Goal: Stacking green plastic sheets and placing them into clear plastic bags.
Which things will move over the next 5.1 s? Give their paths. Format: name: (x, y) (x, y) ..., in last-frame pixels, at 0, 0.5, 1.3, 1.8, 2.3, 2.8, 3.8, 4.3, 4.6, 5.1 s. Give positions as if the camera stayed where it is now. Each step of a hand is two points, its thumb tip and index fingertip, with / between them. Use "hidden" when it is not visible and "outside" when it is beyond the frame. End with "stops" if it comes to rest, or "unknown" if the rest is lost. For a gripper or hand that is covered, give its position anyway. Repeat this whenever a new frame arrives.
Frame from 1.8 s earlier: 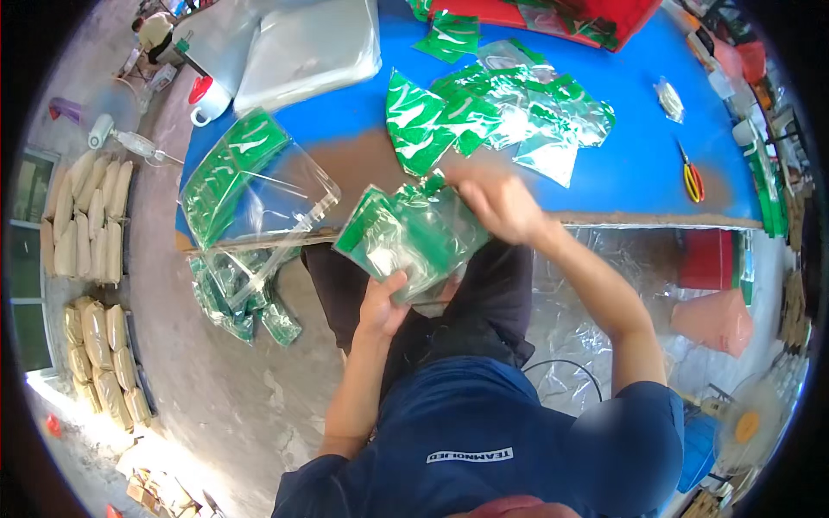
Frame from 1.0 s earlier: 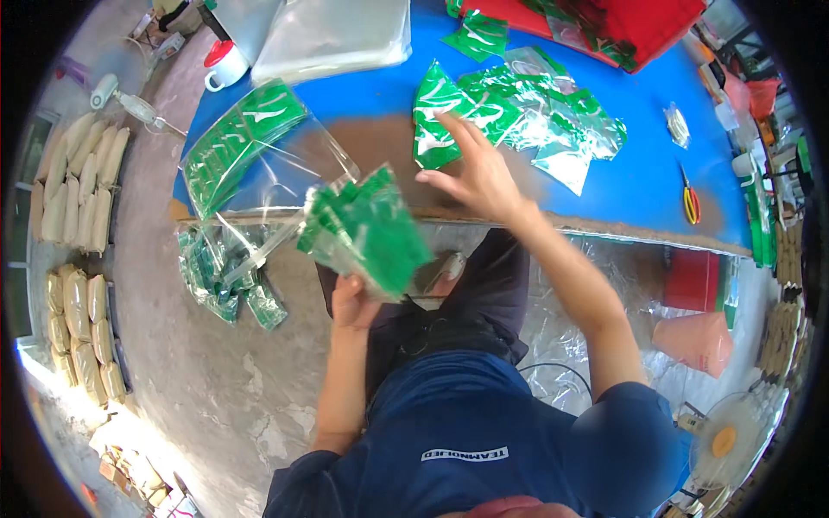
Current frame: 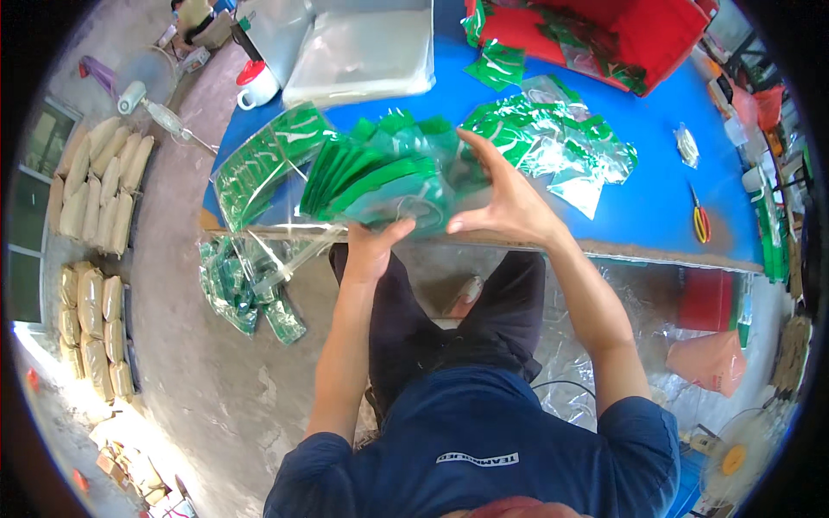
stack of green plastic packets: (382, 175) (423, 175) (441, 180) (439, 171) (447, 162) (438, 177) (446, 211) (433, 218) (423, 223) (370, 230)
large clear plastic bag with green packets: (272, 179) (272, 179) (272, 179) (272, 179) (272, 179) (272, 179) (272, 179) (289, 173) (289, 176) (278, 170)
left hand: (406, 221)/(387, 180) (435, 215)/(390, 130) (440, 216)/(412, 150) (441, 205)/(415, 158) (438, 204)/(405, 144) (446, 208)/(428, 158) (357, 198)/(317, 163) (323, 223)/(318, 185) (264, 243)/(277, 204) (266, 236)/(272, 206)
right hand: (447, 223)/(464, 135) (431, 220)/(447, 142) (448, 220)/(458, 153) (443, 215)/(456, 160) (481, 193)/(498, 132) (454, 197)/(480, 106) (469, 187)/(451, 185) (458, 201)/(442, 196) (444, 205)/(427, 203) (367, 216)/(364, 212)

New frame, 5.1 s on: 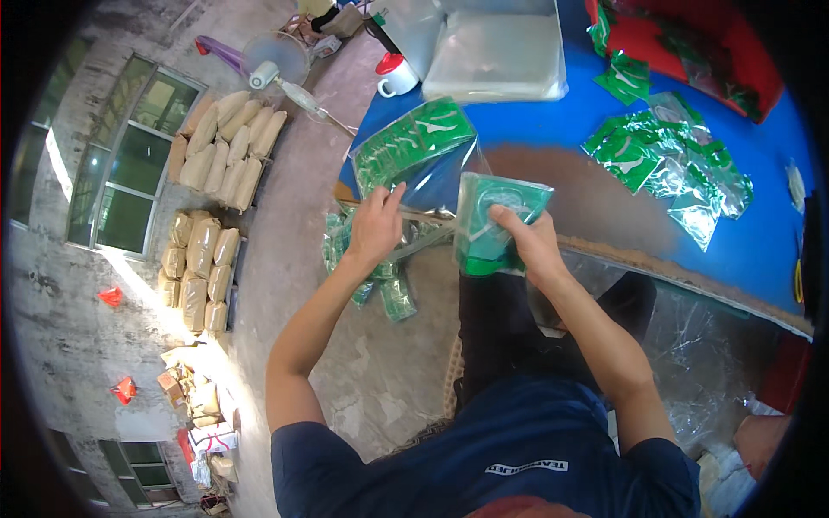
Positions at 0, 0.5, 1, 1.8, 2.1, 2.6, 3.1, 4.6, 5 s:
stack of green plastic packets: (496, 223) (486, 203) (497, 218) (541, 161) hidden hidden hidden hidden hidden
large clear plastic bag with green packets: (414, 155) (429, 149) (469, 170) (516, 169) (519, 172) (538, 186) (555, 194) (548, 196) (546, 200)
left hand: (396, 213)/(406, 187) (453, 155)/(453, 144) (520, 150)/(521, 143) (493, 119)/(478, 94) (489, 165)/(489, 140) (507, 186)/(489, 154) (529, 152)/(528, 129) (516, 173)/(505, 129) (554, 184)/(555, 140)
right hand: (495, 209)/(493, 205) (478, 183)/(478, 186) (487, 162)/(476, 173) (570, 130)/(533, 139) (571, 121)/(513, 132) (566, 150)/(570, 177) (589, 139)/(601, 152) (566, 214)/(575, 215) (564, 290)/(565, 278)

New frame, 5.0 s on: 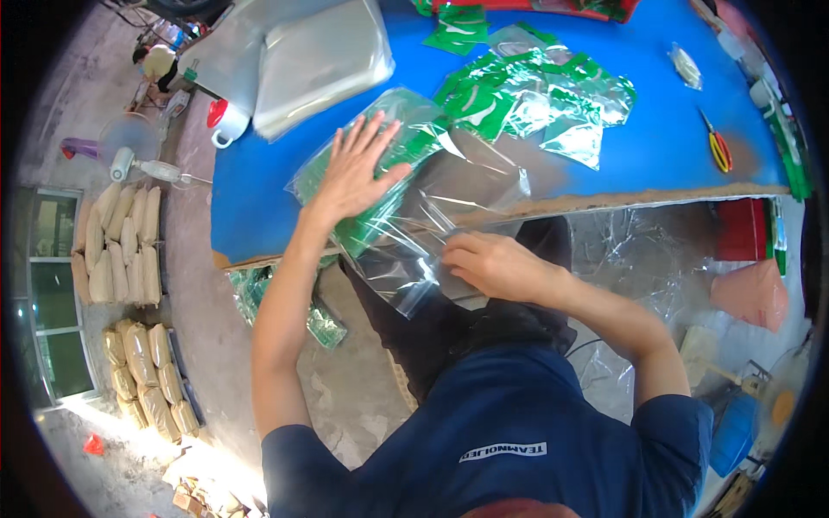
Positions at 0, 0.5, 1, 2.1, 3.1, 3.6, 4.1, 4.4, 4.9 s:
large clear plastic bag with green packets: (402, 192) (409, 188) (402, 186) (392, 182) (394, 175) (388, 177) (302, 184) stops
stack of green plastic packets: hidden hidden hidden hidden hidden hidden hidden (462, 156) (439, 213)
left hand: (407, 169)/(394, 124) (364, 145)/(350, 121) (378, 125)/(357, 100) (380, 135)/(362, 95) (344, 183)/(312, 145) (398, 175)/(383, 128) (310, 178)/(304, 145) (455, 267)/(452, 277) (452, 234)/(456, 224)
right hand: (457, 272)/(453, 260) (495, 240)/(491, 224) (454, 212)/(431, 182) (433, 182)/(437, 163) (378, 256)/(364, 246) (494, 126)/(505, 99) (456, 169)/(472, 117) (489, 201)/(493, 184) (470, 236)/(459, 212)

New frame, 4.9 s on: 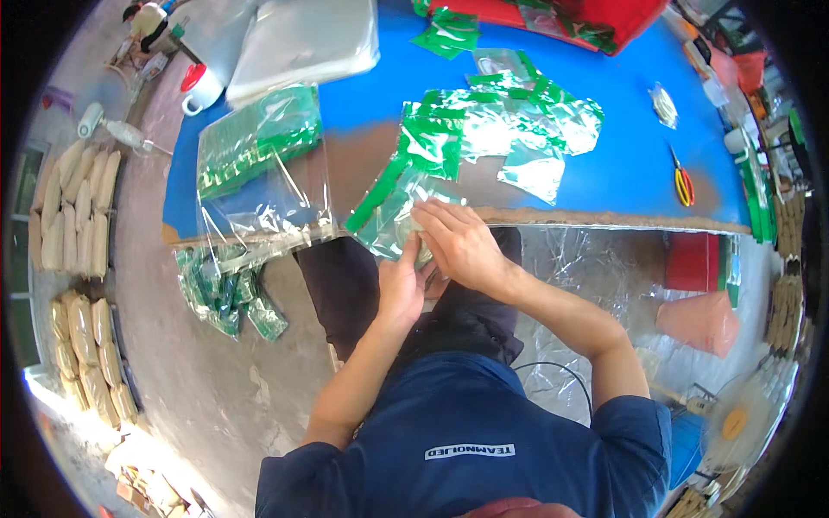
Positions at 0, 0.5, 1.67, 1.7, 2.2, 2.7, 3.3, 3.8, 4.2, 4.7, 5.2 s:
stack of green plastic packets: (399, 211) (371, 259) (410, 228) (410, 225) (397, 221) (394, 233) (401, 230) (416, 232) (408, 220) (371, 253) (389, 223)
left hand: (409, 234)/(414, 224) (383, 280)/(387, 260) (401, 259)/(394, 233) (405, 254)/(399, 231) (404, 253)/(398, 229) (399, 257)/(401, 238) (406, 260)/(404, 237) (416, 256)/(418, 236) (409, 253)/(410, 232) (366, 287)/(389, 256) (385, 256)/(401, 232)
right hand: (427, 236)/(420, 212) (445, 216)/(446, 192) (463, 220)/(462, 200) (474, 211)/(476, 192) (465, 170)/(487, 129) (478, 168)/(492, 138) (478, 166)/(481, 135) (528, 152)/(557, 132) (472, 179)/(475, 155) (463, 189)/(464, 186) (460, 188)/(441, 192)

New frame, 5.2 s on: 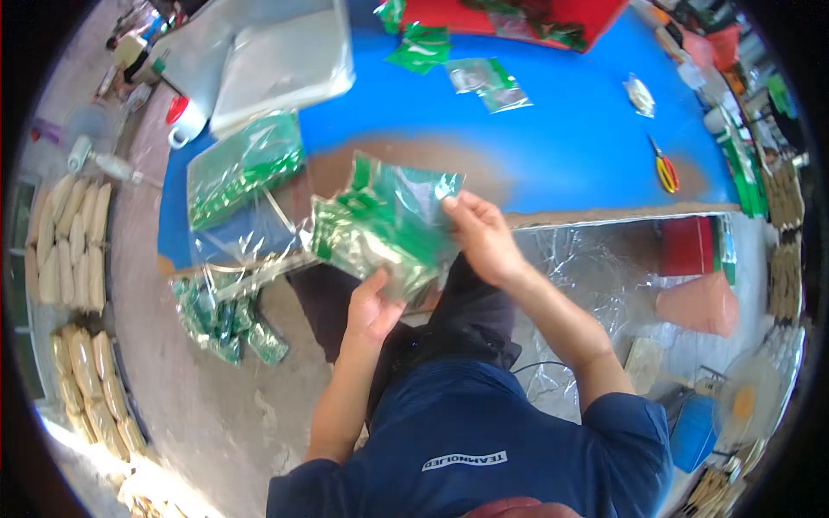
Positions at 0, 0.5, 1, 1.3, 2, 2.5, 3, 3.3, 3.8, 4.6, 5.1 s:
stack of green plastic packets: (380, 240) (354, 258) (369, 257) (369, 254) (382, 170) (389, 181) (389, 283) (379, 238) (379, 171) (330, 279) (330, 263)
loose heap of green plastic packets: (525, 22) (525, 22) (525, 22) (525, 22) (525, 22) (525, 22) (509, 19) (511, 35) (497, 115) (490, 120) (490, 120)
left hand: (378, 272)/(393, 248) (366, 298)/(354, 265) (380, 288)/(379, 259) (375, 284)/(373, 261) (380, 200)/(385, 175) (409, 210)/(380, 189) (401, 305)/(399, 301) (391, 247)/(374, 235) (379, 203)/(361, 174) (338, 320)/(341, 279) (335, 309)/(331, 278)
right hand: (446, 201)/(427, 206) (438, 126)/(447, 96) (459, 155)/(455, 129) (394, 81)/(413, 55) (448, 161)/(434, 143) (549, 26)/(577, 41) outside (477, 21)/(496, 5) (453, 128)/(465, 83) (418, 237)/(398, 217) (333, 190)/(366, 148)

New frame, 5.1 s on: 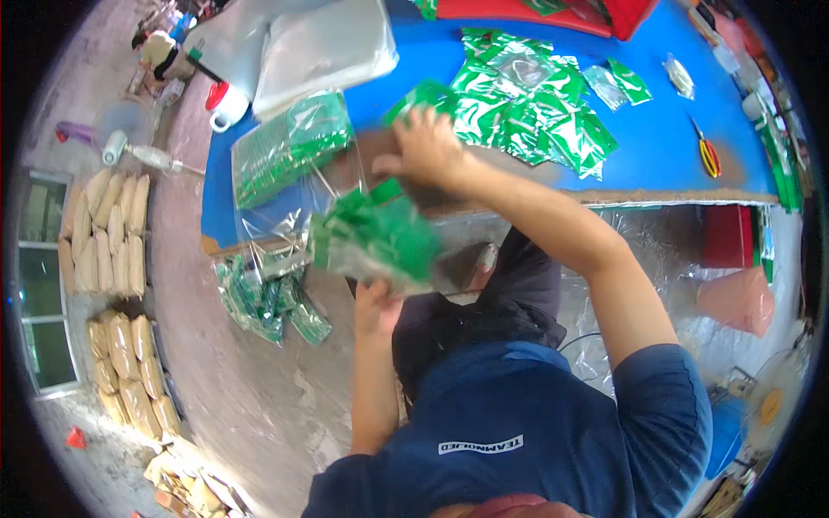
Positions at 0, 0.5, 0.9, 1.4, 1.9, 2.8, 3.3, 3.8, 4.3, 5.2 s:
stack of green plastic packets: (376, 240) (393, 216) (372, 246) (394, 234) (451, 249) (395, 251) (423, 214) (431, 223) (443, 221) (421, 225)
left hand: (381, 285)/(376, 255) (391, 257)/(404, 229) (381, 278)/(389, 253) (401, 283)/(388, 241) (435, 285)/(436, 231) (387, 257)/(424, 236) (413, 263)/(424, 235) (434, 254)/(439, 236) (440, 265)/(447, 243) (404, 279)/(425, 245)
right hand: (378, 167)/(409, 125) (444, 171)/(448, 171) (440, 224)/(439, 199) (475, 223)/(473, 183) (498, 242)/(479, 229) (487, 171)/(480, 161) (521, 205)/(524, 183) (505, 211)/(479, 195) (566, 169)/(567, 153) (512, 164)/(515, 146)

